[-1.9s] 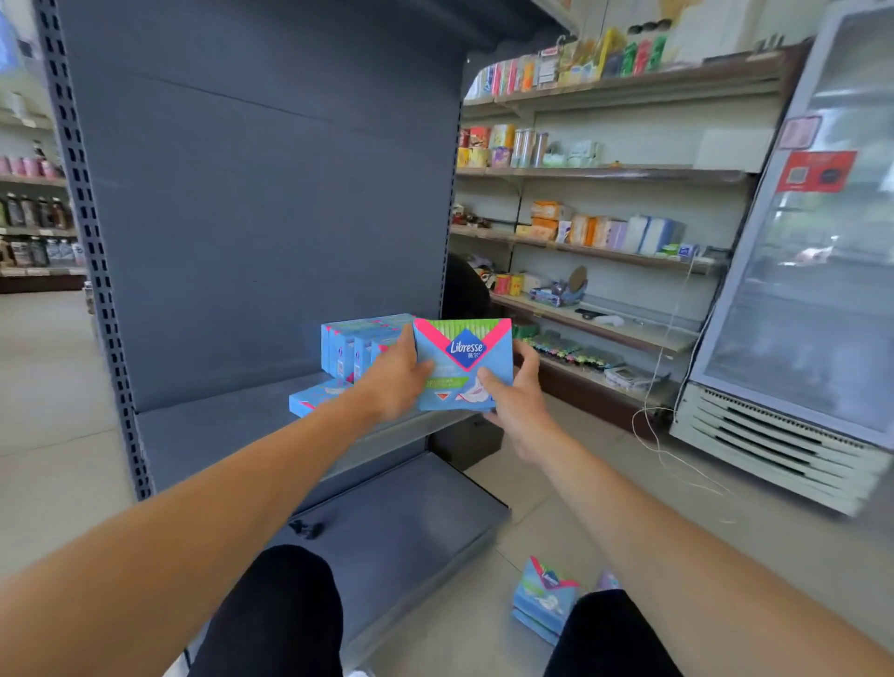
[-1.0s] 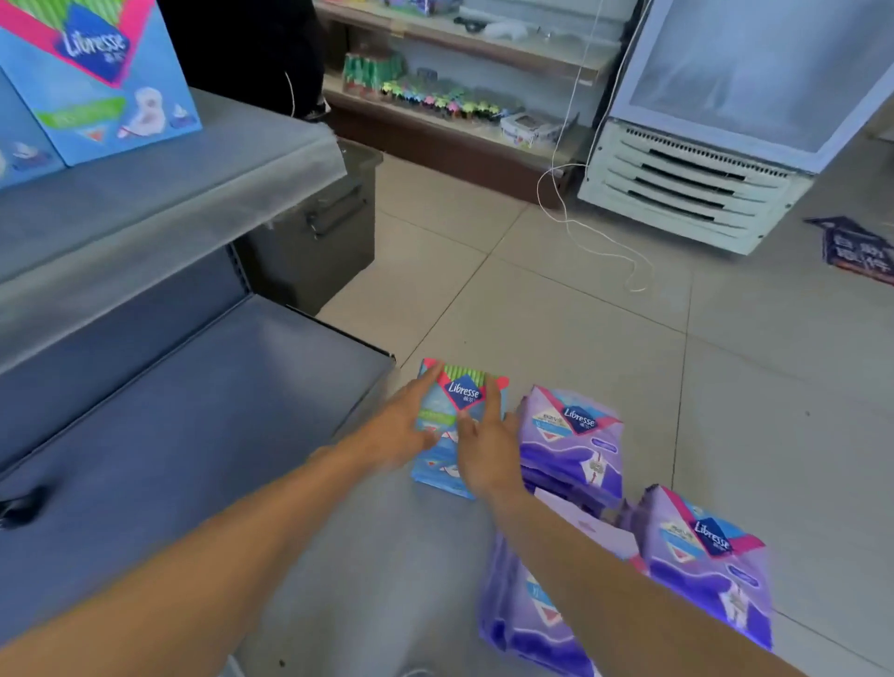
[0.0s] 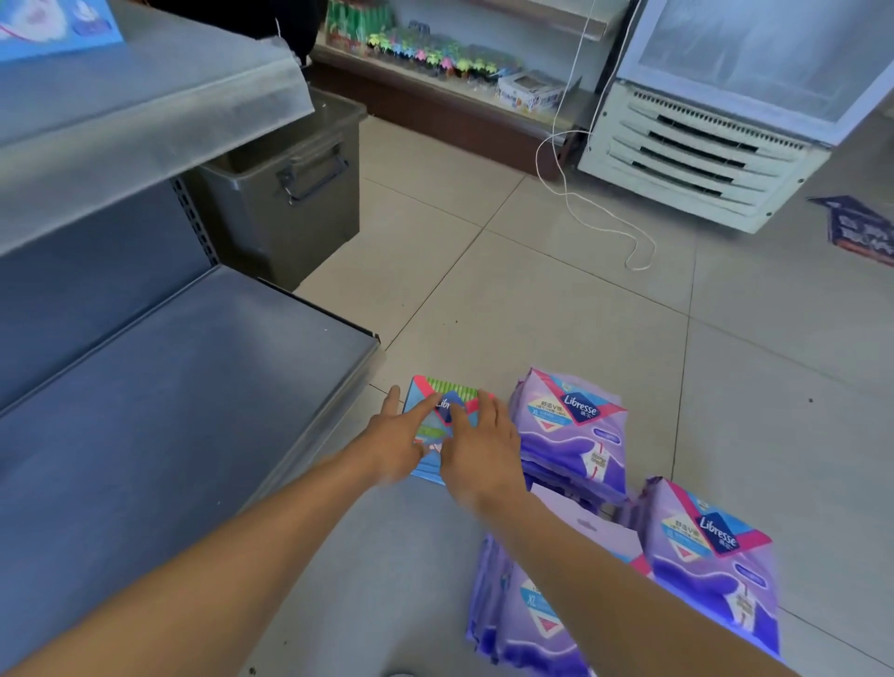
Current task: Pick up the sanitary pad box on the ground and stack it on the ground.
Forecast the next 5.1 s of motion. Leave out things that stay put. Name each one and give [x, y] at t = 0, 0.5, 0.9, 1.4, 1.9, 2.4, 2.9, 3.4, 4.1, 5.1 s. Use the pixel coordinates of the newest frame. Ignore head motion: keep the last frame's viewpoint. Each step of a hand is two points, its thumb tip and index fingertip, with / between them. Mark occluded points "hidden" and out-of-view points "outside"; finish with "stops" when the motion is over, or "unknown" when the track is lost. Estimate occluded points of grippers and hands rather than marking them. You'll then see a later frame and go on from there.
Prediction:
left hand: [427, 438]/[438, 387] [344, 449]/[360, 388] outside unknown
right hand: [448, 436]/[455, 392] [448, 453]/[449, 401] [142, 424]/[195, 292] unknown

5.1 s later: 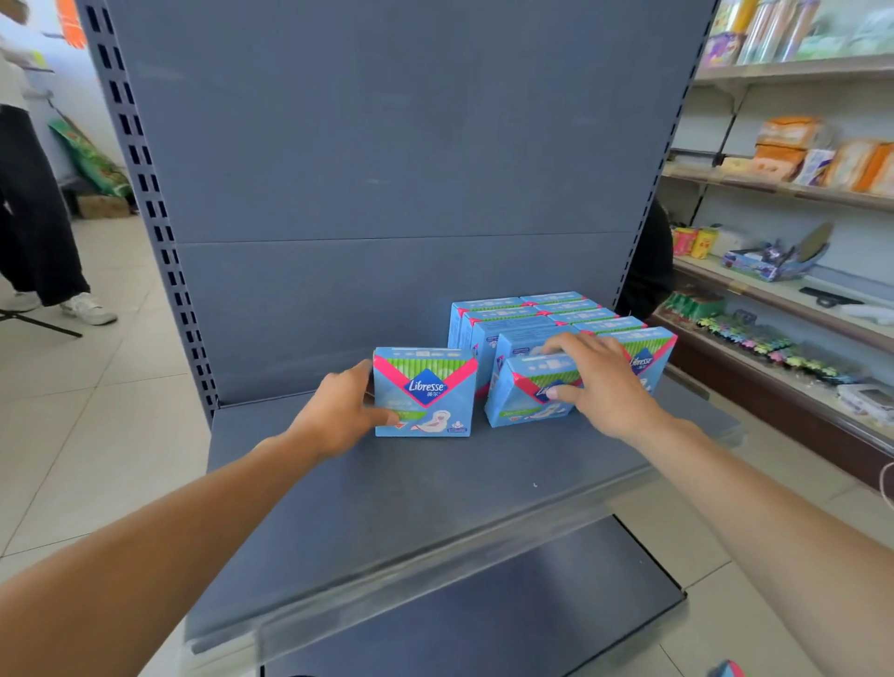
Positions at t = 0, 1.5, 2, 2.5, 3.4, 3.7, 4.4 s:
blue Libresse pad box: [423, 394] [751, 385] outside outside outside outside hidden
blue Libresse pad box: [536, 389] [780, 386] outside outside outside stops
left hand: [396, 419]/[388, 387] [677, 365]/[670, 278] outside/[823, 640] outside outside outside [540, 494]/[549, 417]
right hand: [546, 392]/[542, 357] [852, 406]/[863, 353] outside outside outside outside [786, 574]/[800, 523]

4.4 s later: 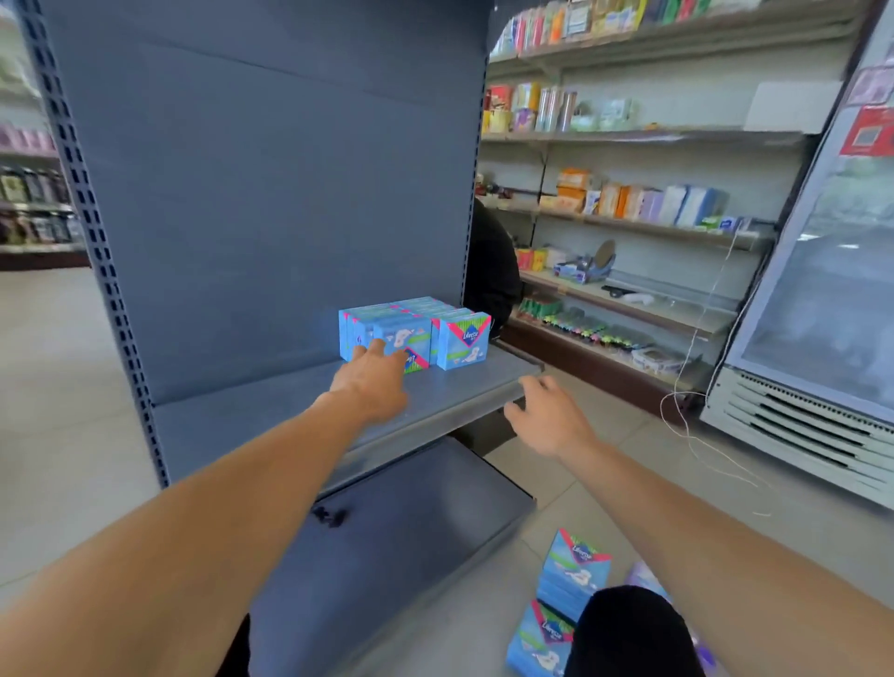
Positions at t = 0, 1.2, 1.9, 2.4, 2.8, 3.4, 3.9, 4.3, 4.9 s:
blue Libresse pad box: [465, 339] [465, 339] [465, 339] [466, 348] [475, 345] [452, 359] [476, 419] [504, 439] [554, 590]
blue Libresse pad box: [407, 345] [407, 345] [407, 345] [407, 345] [416, 349] [385, 366] [423, 396] [499, 444] [547, 615]
left hand: [395, 391]/[399, 355] [343, 324]/[350, 299] [411, 365]/[413, 341] [396, 350]/[393, 325] [405, 356]/[399, 333] [378, 347]/[378, 332] [441, 412]/[446, 369] [476, 442]/[469, 400] [527, 584]/[525, 557]
right hand: [508, 402]/[522, 385] [514, 335]/[525, 319] [478, 345]/[500, 330] [473, 353]/[473, 339] [484, 350]/[482, 335] [463, 364]/[461, 348] [486, 419]/[513, 402] [516, 446]/[554, 421] [554, 605]/[578, 588]

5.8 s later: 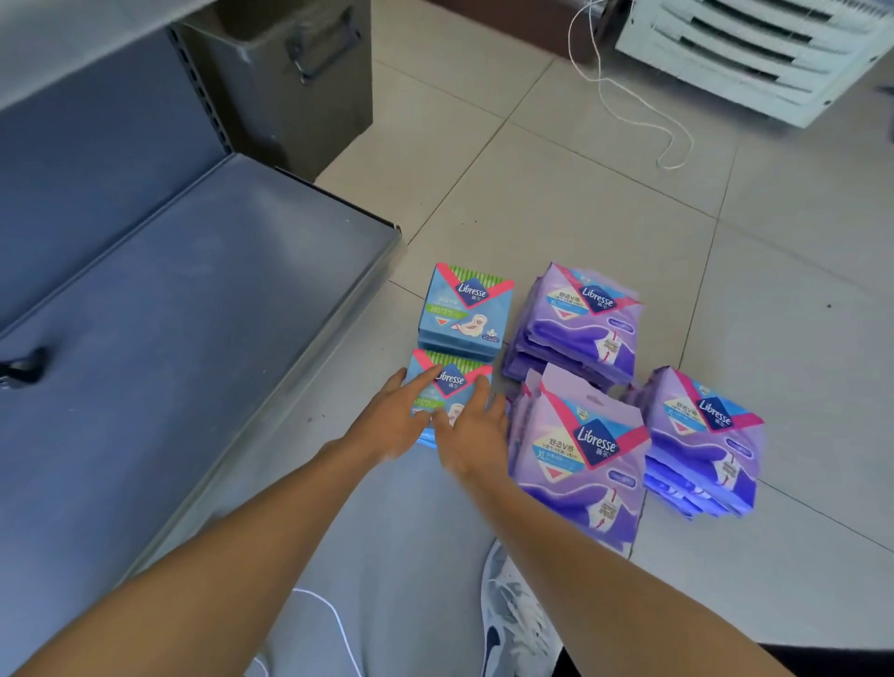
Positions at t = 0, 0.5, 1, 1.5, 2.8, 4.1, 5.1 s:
blue Libresse pad box: [434, 426] [429, 474] [418, 577] hidden hidden hidden hidden
blue Libresse pad box: outside outside outside outside outside outside [224, 197]
blue Libresse pad box: outside outside outside outside outside hidden [238, 325]
left hand: [436, 407]/[434, 363] [414, 408]/[425, 352] [148, 351]/[179, 240] unknown
right hand: [440, 405]/[483, 373] [443, 417]/[469, 374] [314, 369]/[309, 305] unknown

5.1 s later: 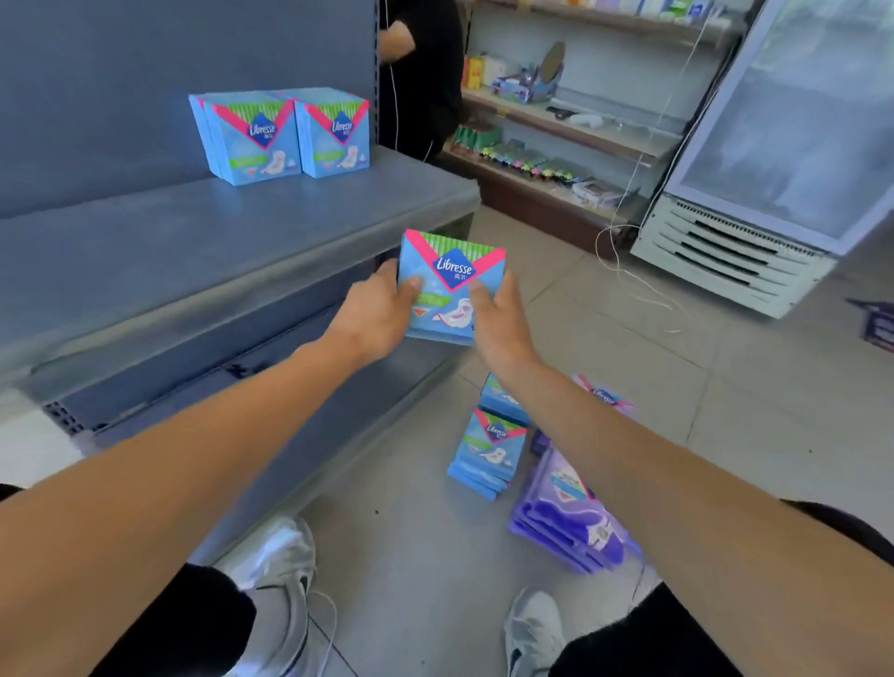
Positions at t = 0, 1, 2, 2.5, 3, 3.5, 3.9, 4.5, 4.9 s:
blue Libresse pad box: [450, 285] [457, 493] stops
blue Libresse pad box: [440, 328] [448, 522] [450, 533] stops
blue Libresse pad box: [337, 137] [337, 137] [337, 137] [337, 137] [337, 137] [337, 137] [337, 137] [323, 148] [350, 121]
blue Libresse pad box: [257, 140] [257, 140] [257, 140] [257, 140] [257, 140] [257, 140] [258, 136] [254, 152] [244, 115]
left hand: [414, 275]/[406, 280] [447, 531]/[446, 471] [408, 502]/[414, 474] [331, 342]/[340, 309] [187, 116]/[199, 76] [213, 133]/[208, 76] [233, 126]/[219, 89] [231, 140]/[216, 135] [205, 97]/[196, 80]
right hand: [472, 285]/[478, 279] [457, 499]/[481, 489] [469, 514]/[473, 472] [444, 339]/[440, 306] [371, 85]/[366, 50] [357, 117]/[366, 102] [342, 116]/[375, 103] [335, 135]/[346, 124] [371, 96]/[376, 90]

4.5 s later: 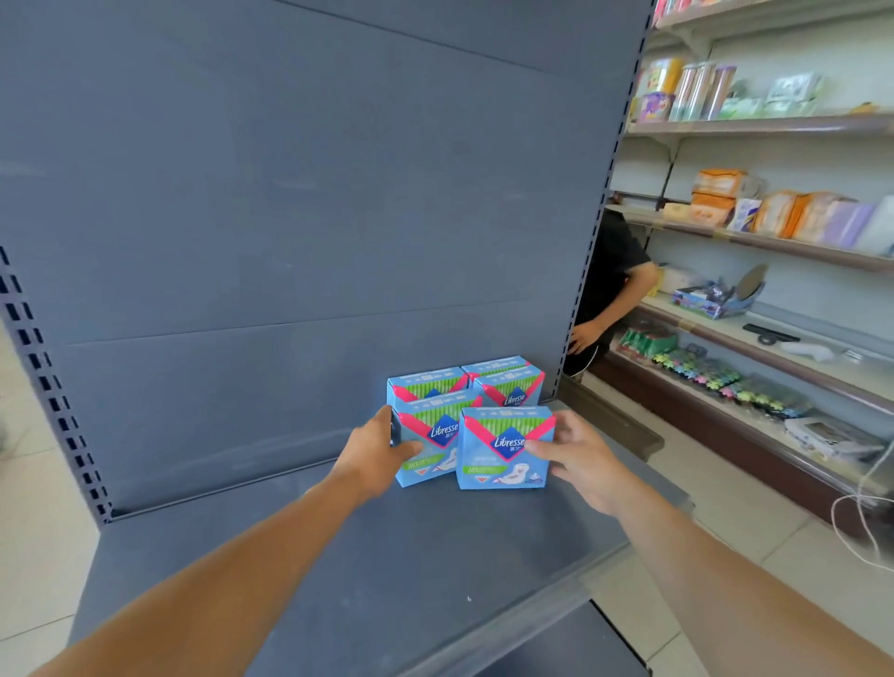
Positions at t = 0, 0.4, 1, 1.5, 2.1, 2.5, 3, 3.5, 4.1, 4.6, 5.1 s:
blue Libresse pad box: [504, 448] [555, 494] outside outside outside outside outside outside hidden hidden hidden
blue Libresse pad box: [433, 437] [436, 460] outside outside outside outside outside outside hidden hidden hidden
left hand: [415, 442]/[402, 432] [403, 465]/[401, 440] outside outside outside outside outside outside outside [378, 508]/[399, 430] [408, 430]/[406, 375]
right hand: [523, 447]/[536, 432] [595, 490]/[597, 467] outside outside outside outside outside outside outside [603, 553]/[613, 481] [506, 416]/[547, 387]

